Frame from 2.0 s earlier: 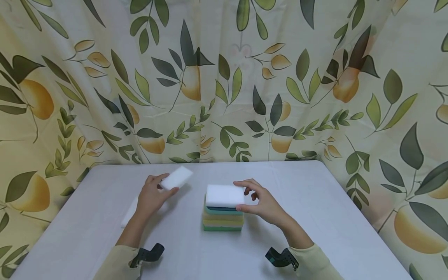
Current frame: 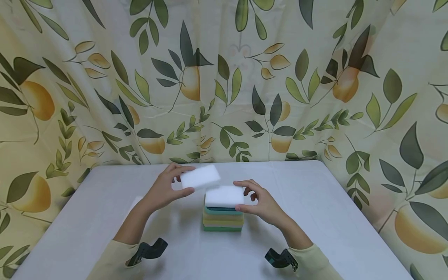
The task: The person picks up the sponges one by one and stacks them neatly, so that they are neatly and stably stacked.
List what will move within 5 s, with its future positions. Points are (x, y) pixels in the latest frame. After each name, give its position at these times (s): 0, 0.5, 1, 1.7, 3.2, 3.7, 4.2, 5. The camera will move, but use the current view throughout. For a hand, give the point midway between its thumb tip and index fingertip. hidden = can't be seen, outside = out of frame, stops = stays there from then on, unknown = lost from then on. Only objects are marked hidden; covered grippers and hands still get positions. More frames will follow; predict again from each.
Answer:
white sponge: (200, 178) (214, 185) (222, 188) (226, 190) stops
left hand: (203, 179) (216, 184) (224, 187) (227, 188) (228, 188) (227, 188) (213, 189) (153, 201)

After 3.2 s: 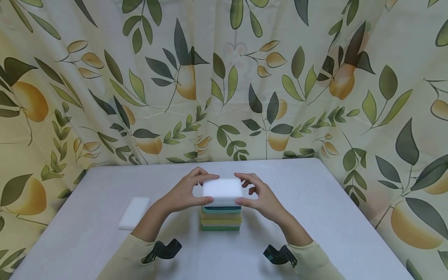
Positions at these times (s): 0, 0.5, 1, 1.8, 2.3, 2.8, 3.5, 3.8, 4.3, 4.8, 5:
white sponge: (134, 213) (134, 213) (134, 213) (134, 213) (134, 213) (135, 214) (135, 214) (135, 214) (141, 209) (153, 196) (160, 191)
left hand: (225, 187) (224, 188) (210, 188) (150, 202) (138, 215) (141, 218) (141, 217) (140, 217) (145, 213) (157, 200) (163, 194)

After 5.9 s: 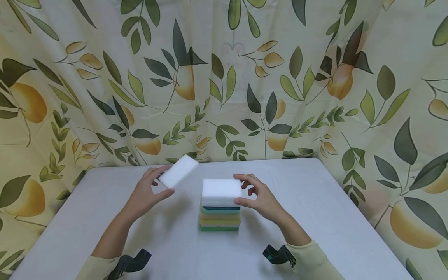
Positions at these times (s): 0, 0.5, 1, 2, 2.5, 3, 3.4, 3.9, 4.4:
white sponge: (178, 173) (190, 169) (201, 170) (220, 183) stops
left hand: (181, 178) (191, 174) (202, 175) (218, 181) stops

